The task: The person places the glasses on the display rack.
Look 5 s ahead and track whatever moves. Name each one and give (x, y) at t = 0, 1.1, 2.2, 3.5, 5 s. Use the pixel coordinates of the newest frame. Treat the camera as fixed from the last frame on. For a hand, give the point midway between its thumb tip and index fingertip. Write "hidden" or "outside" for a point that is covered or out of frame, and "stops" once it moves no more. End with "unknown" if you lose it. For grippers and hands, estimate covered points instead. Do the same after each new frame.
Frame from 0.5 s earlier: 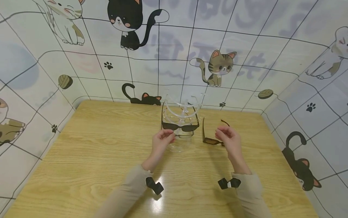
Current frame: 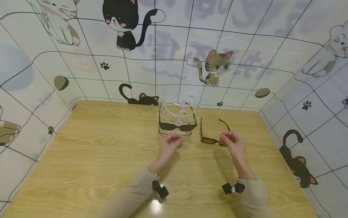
brown tortoiseshell sunglasses: (216, 139) (216, 139) (218, 138) (221, 140) (238, 142)
left hand: (183, 139) (203, 142) (205, 136) (208, 135) (220, 131)
right hand: (224, 135) (236, 144) (240, 139) (240, 141) (260, 146)

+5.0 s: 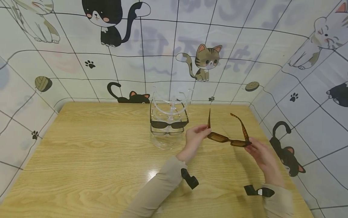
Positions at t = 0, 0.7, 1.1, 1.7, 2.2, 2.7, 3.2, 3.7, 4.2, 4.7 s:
brown tortoiseshell sunglasses: (229, 137) (236, 131) (239, 126) (228, 117) (209, 108) (190, 103) (177, 101) (173, 102) (172, 103) hidden
left hand: (212, 127) (218, 119) (218, 114) (206, 105) (186, 97) (167, 93) (154, 93) (150, 95) (150, 97) unknown
right hand: (251, 140) (260, 134) (264, 128) (254, 117) (234, 107) (215, 100) (202, 98) (198, 99) (197, 100) unknown

